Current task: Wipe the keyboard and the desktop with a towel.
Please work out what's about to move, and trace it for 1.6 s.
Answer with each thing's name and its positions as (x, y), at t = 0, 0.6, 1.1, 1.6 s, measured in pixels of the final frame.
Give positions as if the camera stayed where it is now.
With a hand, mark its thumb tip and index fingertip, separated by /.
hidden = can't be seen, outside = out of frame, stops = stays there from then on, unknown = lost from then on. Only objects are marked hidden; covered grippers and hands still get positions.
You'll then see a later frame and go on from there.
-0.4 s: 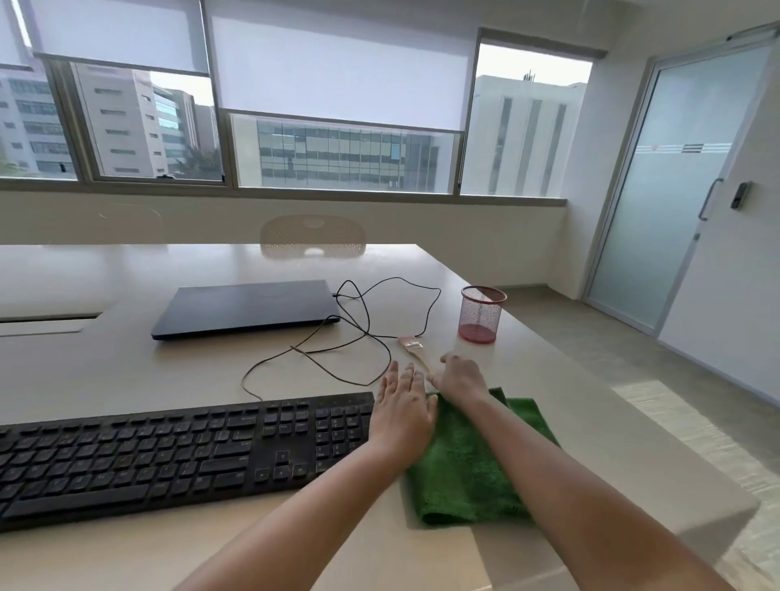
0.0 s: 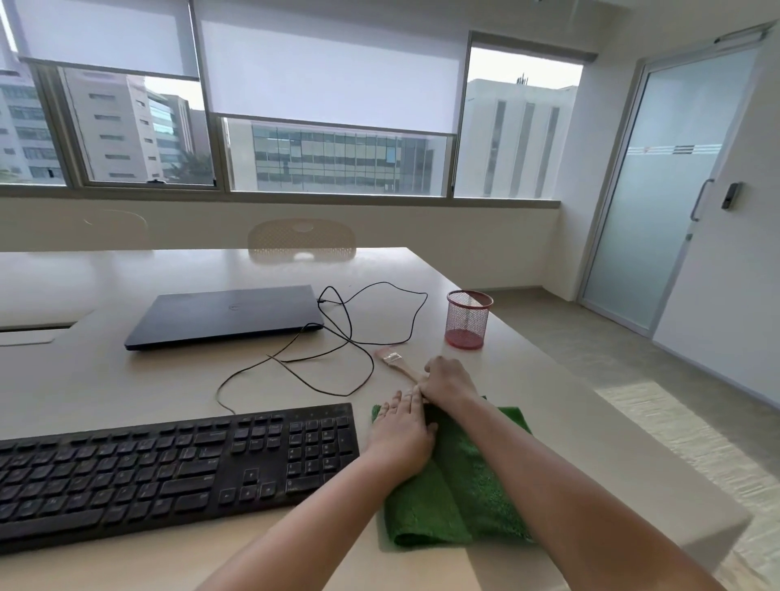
small wooden-handled brush: (401, 366) (424, 344) (456, 295) (477, 283)
left hand: (432, 415)/(414, 381) (435, 364)/(412, 350) (468, 317)/(462, 296) (478, 286)/(489, 293)
right hand: (426, 378)/(431, 370) (434, 363)/(443, 370) (465, 312)/(482, 301) (492, 288)/(497, 283)

